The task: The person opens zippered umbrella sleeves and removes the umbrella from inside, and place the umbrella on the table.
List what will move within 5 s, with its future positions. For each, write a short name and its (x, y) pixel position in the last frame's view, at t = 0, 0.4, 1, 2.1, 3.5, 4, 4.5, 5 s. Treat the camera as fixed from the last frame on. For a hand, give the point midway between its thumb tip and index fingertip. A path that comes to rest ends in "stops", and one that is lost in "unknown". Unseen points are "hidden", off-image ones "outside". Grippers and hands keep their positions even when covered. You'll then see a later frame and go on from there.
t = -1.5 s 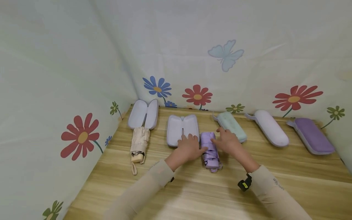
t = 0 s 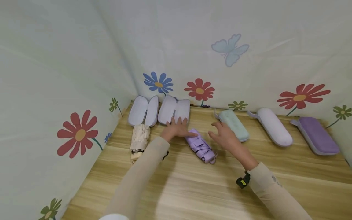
purple folded umbrella: (200, 146) (197, 146) (183, 142) (173, 141) stops
mint green zippered case: (234, 125) (234, 125) (234, 125) (234, 125) (234, 126) (232, 126) (224, 125) (220, 127)
left hand: (188, 126) (187, 122) (182, 115) (167, 117) (238, 130) (241, 130) (224, 128) (216, 122)
right hand: (206, 128) (197, 138) (182, 138) (174, 135) (250, 125) (252, 124) (244, 125) (240, 125)

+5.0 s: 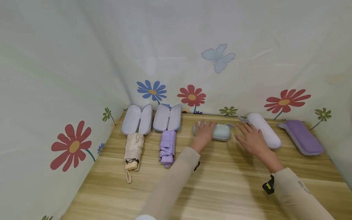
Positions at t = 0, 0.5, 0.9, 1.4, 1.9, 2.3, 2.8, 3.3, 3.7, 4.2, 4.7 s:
right hand: (231, 129) (230, 133) (227, 135) (223, 133) (223, 133) (223, 134) (223, 133) (226, 134) (226, 138) (228, 133) (227, 132)

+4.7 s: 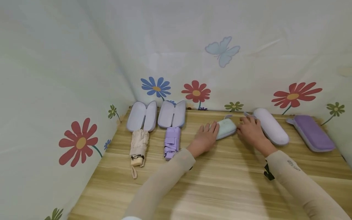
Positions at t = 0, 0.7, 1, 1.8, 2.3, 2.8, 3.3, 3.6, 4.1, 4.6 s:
left hand: (213, 131) (217, 129) (214, 133) (222, 131) (219, 131) (222, 132) (222, 129) (220, 132) stops
right hand: (232, 128) (223, 131) (223, 130) (227, 131) (227, 133) (228, 132) (230, 134) (232, 131) (235, 132) (236, 129)

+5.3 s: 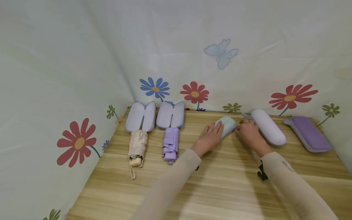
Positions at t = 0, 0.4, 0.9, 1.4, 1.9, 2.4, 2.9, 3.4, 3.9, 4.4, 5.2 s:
mint green zippered case: (221, 130) (222, 129) (222, 128) (217, 128) (216, 129) (217, 128) (215, 127) (215, 127) (216, 127) (216, 127) (213, 130)
left hand: (217, 130) (217, 130) (218, 131) (215, 130) (218, 129) (231, 129) (223, 130) (223, 129) (223, 126) (215, 124) (199, 132)
right hand: (231, 129) (224, 136) (220, 140) (229, 140) (235, 136) (236, 131) (235, 130) (232, 130) stops

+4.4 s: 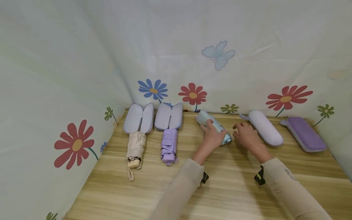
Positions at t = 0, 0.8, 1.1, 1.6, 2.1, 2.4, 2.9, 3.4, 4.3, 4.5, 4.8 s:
left hand: (213, 124) (198, 133) (202, 135) (208, 133) stops
right hand: (229, 129) (230, 129) (233, 130) (230, 129) (226, 128) (223, 126) (214, 124) (208, 124) (207, 125) (206, 123) (206, 122)

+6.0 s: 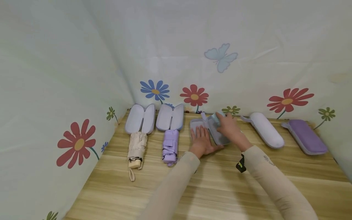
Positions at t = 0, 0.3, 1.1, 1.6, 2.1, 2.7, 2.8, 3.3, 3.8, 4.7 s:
mint green zippered case: (210, 132) (210, 131) (209, 129) (209, 128) (210, 127) (211, 126) (211, 125) (211, 127) (199, 120) (198, 120)
light teal folded umbrella: (223, 125) (233, 127) (241, 149) (240, 156) (239, 156) (235, 161) (235, 161) (230, 161) (205, 152) (199, 150)
left hand: (210, 135) (210, 135) (209, 135) (208, 133) (216, 137) (224, 139) (226, 140) (229, 145) (210, 138) (198, 142)
right hand: (213, 120) (222, 122) (230, 140) (229, 147) (230, 146) (229, 147) (233, 142) (246, 136) (239, 136) (235, 138)

